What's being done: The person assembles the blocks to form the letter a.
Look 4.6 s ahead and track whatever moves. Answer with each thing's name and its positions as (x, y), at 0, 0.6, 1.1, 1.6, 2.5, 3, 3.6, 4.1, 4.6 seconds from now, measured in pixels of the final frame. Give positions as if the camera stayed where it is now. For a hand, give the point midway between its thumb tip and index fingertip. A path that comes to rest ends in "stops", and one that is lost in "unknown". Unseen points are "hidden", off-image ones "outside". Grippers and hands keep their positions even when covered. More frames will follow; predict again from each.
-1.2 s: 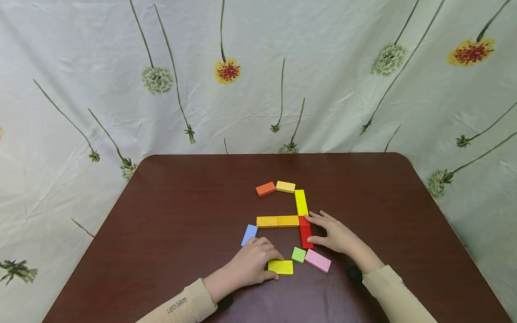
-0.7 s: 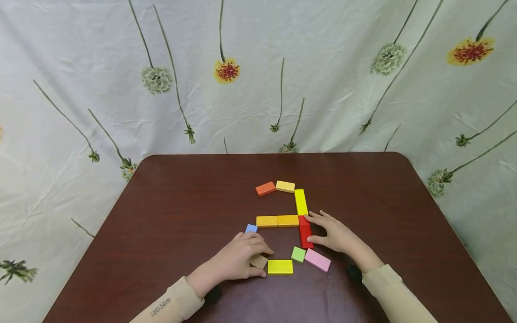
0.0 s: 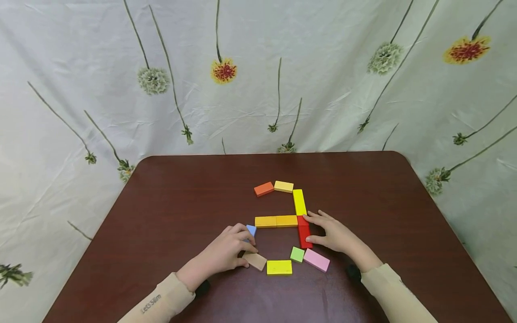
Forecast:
left hand: (244, 258) (245, 259) (246, 259) (236, 237) unknown

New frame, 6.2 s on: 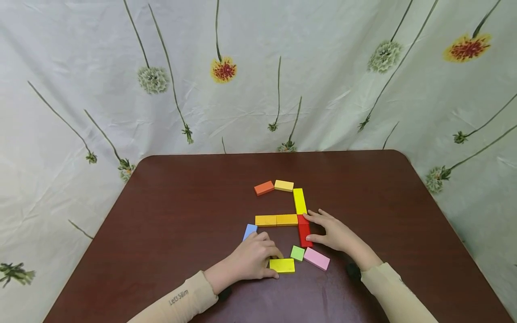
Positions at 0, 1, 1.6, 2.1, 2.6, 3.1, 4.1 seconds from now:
left hand: (271, 268) (244, 233) unknown

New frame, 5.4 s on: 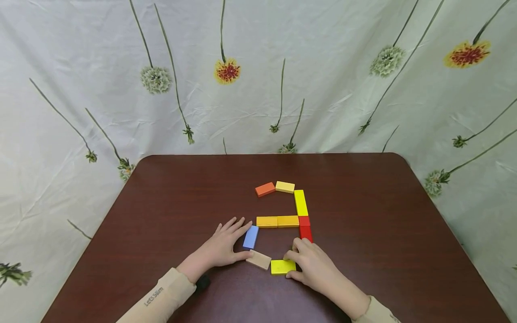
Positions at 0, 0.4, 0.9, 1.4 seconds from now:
right hand: (276, 269) (276, 269) (276, 265) (296, 232)

